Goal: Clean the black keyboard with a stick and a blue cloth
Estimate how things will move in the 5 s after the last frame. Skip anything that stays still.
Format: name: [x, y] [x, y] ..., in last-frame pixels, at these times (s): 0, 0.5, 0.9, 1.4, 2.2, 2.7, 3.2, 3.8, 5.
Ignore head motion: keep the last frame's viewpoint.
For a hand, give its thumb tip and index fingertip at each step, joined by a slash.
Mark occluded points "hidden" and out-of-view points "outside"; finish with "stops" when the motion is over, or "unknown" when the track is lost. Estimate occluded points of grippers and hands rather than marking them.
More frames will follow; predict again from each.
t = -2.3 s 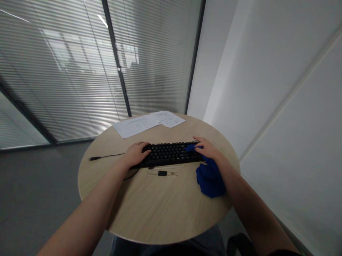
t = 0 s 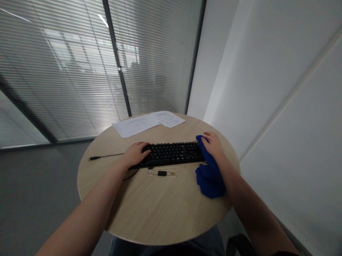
right hand: [202, 138]/[199, 138] [197, 145]/[195, 145] [196, 145]/[194, 144] [196, 145]/[193, 145] [194, 147]/[191, 146] [188, 148]/[185, 146] [189, 149]/[186, 150] [191, 153]/[188, 153] [205, 136]/[205, 137]

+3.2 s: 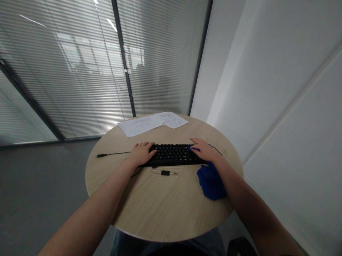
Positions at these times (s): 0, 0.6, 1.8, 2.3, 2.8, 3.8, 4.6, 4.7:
right hand: [192, 150]/[189, 150] [194, 154]/[191, 153] [208, 137]/[208, 138] [201, 146]/[200, 147] [202, 149]/[201, 151] [203, 160]/[200, 160] stops

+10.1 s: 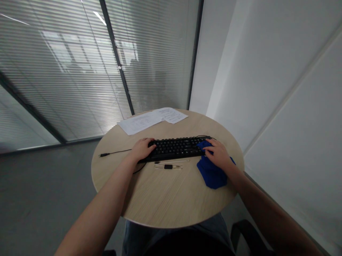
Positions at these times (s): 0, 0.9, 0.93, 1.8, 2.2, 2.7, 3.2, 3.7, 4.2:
right hand: [206, 150]/[203, 150] [207, 151]/[205, 152] [207, 150]/[205, 152] [197, 151]/[195, 150] [198, 150]/[195, 149] [198, 149]/[195, 149] [196, 149]/[194, 151] [196, 154]/[194, 157] [196, 154]/[196, 147]

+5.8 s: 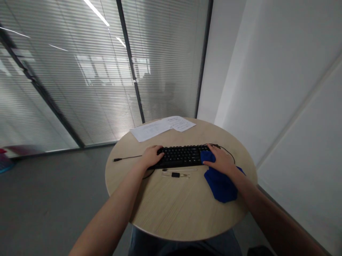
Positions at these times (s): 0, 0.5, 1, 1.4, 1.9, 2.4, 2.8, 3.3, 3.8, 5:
blue cloth: [220, 183] [222, 180] [221, 181] [221, 181] [222, 181] [222, 183] [199, 176] [187, 160] stops
left hand: [163, 153]/[164, 147] [163, 152]/[163, 147] [162, 150]/[162, 146] [161, 150]/[162, 146] [157, 147]/[157, 144] [144, 143]/[146, 142] [149, 150]/[151, 149] [149, 152]/[153, 151] stops
right hand: [206, 161]/[208, 145] [217, 151]/[216, 147] [212, 156]/[211, 156] [210, 158]/[212, 158] [212, 159]/[213, 160] [211, 155]/[211, 155] [165, 150]/[165, 151] [153, 160]/[152, 160] [152, 159]/[152, 161] [157, 158]/[155, 161]

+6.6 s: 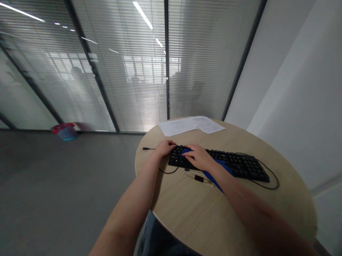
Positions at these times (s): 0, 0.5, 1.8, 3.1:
blue cloth: [220, 166] [220, 166] [222, 166] [216, 180]
right hand: [187, 157]/[182, 156] [187, 156]/[183, 156] [191, 156]/[187, 157] [196, 158]/[192, 158]

